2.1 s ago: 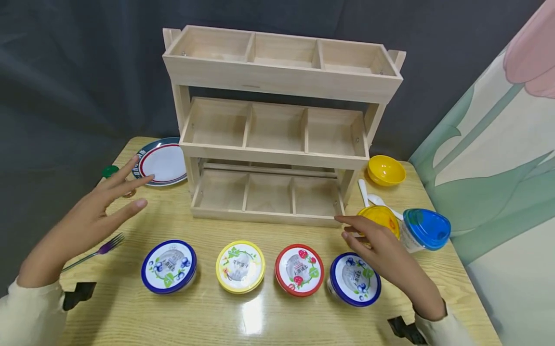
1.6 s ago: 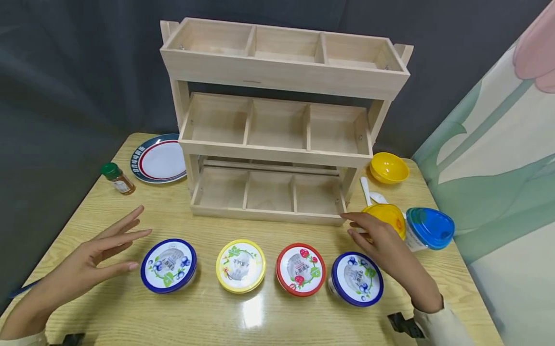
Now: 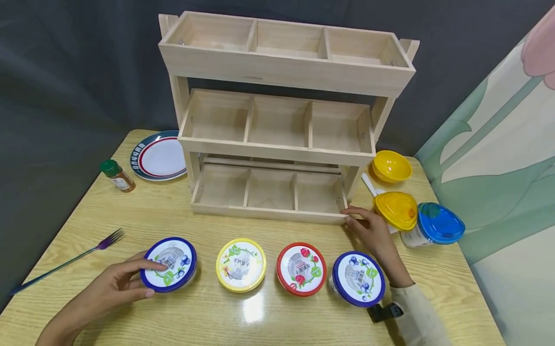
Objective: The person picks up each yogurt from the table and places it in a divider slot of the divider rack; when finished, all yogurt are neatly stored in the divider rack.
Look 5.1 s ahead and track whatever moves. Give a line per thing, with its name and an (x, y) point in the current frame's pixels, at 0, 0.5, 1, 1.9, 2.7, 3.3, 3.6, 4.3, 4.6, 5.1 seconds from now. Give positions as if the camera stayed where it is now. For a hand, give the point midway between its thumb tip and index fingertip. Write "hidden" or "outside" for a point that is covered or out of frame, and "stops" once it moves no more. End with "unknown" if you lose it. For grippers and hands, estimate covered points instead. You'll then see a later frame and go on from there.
round yogurt cup with dark blue rim: (169, 264) (170, 263) (165, 251) (204, 152) (210, 112) (219, 112) stops
left hand: (165, 279) (167, 279) (159, 270) (201, 179) (210, 131) (219, 125) (220, 126) (195, 157) (210, 215) (231, 262)

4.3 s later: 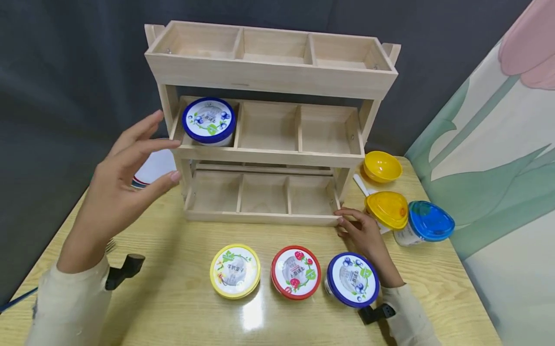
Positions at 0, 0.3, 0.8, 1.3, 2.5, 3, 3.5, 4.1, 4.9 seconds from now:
round yogurt cup with yellow rim: (235, 271) (235, 271) (235, 271) (235, 271) (237, 272) (248, 265) (254, 237) (263, 186) (266, 135)
left hand: (184, 163) (201, 222) (224, 268) (234, 282) (240, 291) (249, 288) (251, 263) (255, 215) (267, 159)

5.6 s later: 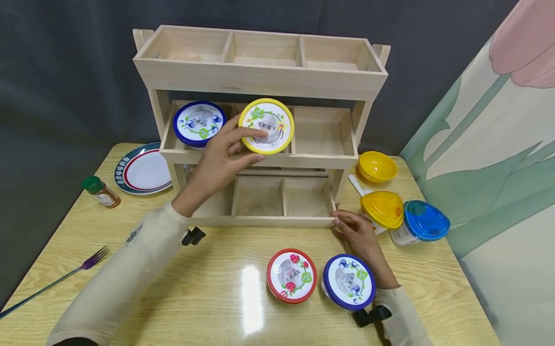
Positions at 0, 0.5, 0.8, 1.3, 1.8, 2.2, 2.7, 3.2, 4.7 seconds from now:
left hand: (271, 145) (274, 137) (274, 137) (271, 152) (261, 205) (260, 246) (277, 274) (288, 293) (283, 301)

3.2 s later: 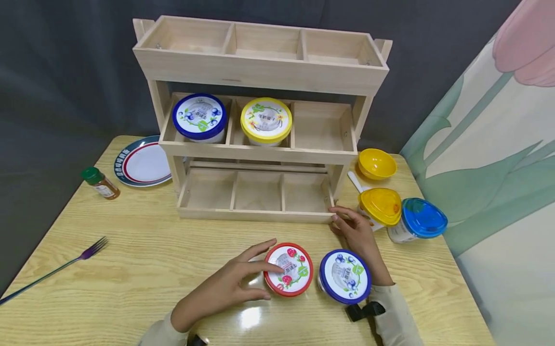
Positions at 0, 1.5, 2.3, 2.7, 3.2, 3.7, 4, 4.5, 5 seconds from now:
round yogurt cup with red rim: (288, 269) (282, 277) (244, 243) (227, 207) (210, 187) (205, 185) stops
left hand: (285, 287) (279, 295) (239, 264) (225, 225) (212, 203) (209, 197) (211, 198) (206, 196) (191, 199)

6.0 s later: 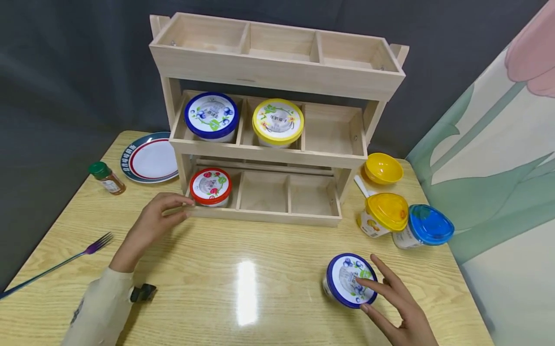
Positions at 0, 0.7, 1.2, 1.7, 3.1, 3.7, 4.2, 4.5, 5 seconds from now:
round yogurt cup with dark blue rim: (352, 281) (352, 281) (351, 278) (351, 279) (345, 195) (349, 132) (342, 127) (334, 127) (337, 127)
right hand: (364, 295) (361, 297) (363, 295) (365, 297) (366, 222) (362, 156) (355, 147) (350, 142) (358, 149)

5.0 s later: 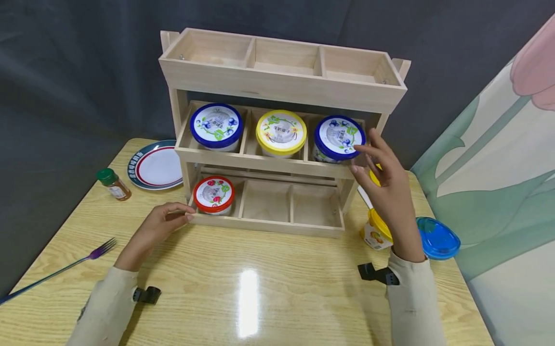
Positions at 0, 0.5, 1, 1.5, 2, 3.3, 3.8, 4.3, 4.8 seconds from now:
yogurt cup with triangular light blue lid: (434, 238) (434, 238) (434, 238) (434, 238) (427, 242) (422, 254) (372, 226) (336, 203) (321, 200)
right hand: (360, 159) (370, 214) (439, 248) (457, 246) (440, 245) (443, 267) (392, 237) (354, 215) (338, 207)

